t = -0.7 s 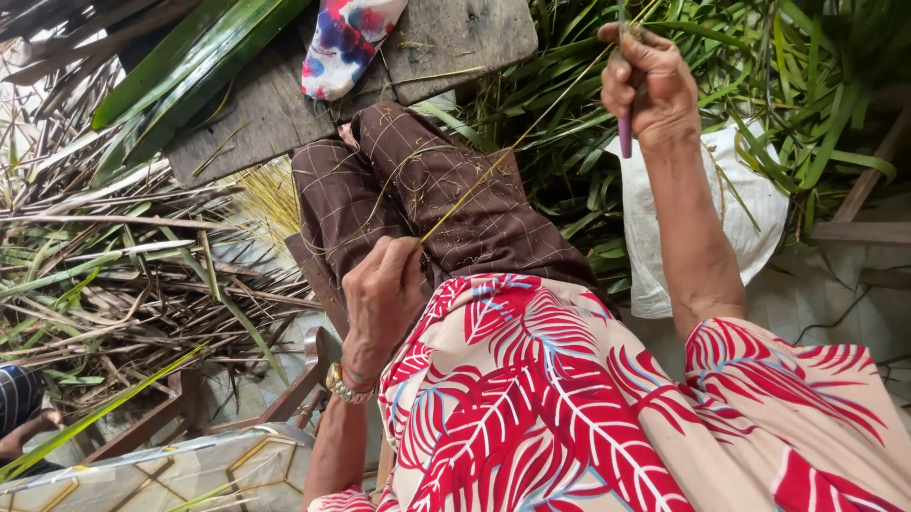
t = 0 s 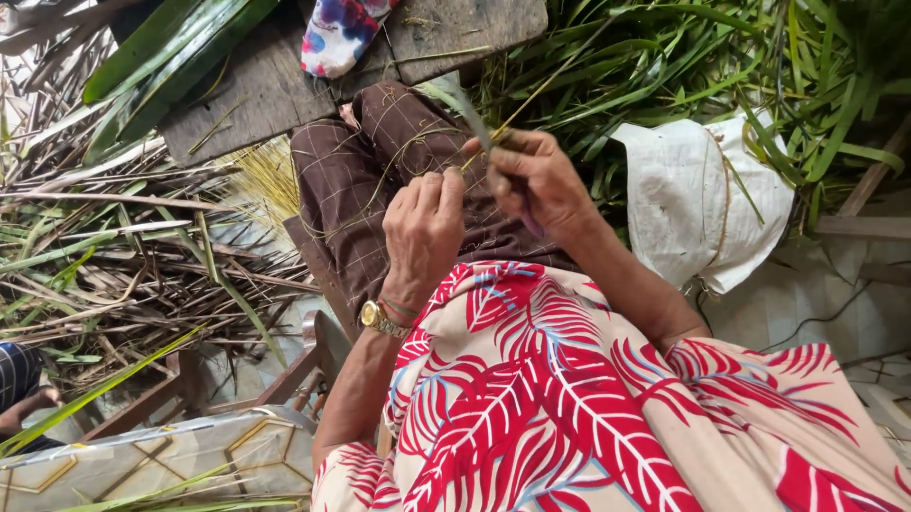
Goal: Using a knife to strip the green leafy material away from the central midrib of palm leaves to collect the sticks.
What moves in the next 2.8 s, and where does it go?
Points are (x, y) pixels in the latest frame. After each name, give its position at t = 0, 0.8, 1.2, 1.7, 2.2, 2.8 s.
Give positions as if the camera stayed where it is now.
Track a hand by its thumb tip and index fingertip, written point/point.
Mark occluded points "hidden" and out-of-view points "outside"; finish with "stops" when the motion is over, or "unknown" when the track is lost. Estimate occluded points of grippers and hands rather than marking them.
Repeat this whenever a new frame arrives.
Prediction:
purple-handled knife: (501, 164) (544, 135) (575, 127) (614, 93) (677, 116) (652, 151)
thin yellow palm midrib: (530, 101) (517, 117) (510, 126) (503, 129) (119, 287) (267, 277)
left hand: (450, 179)/(457, 178) (422, 206)/(430, 205) (399, 228)/(402, 230) (374, 232)/(378, 234) (114, 293)/(125, 293) (288, 297)/(289, 297)
right hand: (491, 155)/(474, 143) (532, 117)/(518, 107) (568, 81)/(551, 78) (612, 46)/(593, 43) (692, 65)/(675, 81) (639, 120)/(629, 130)

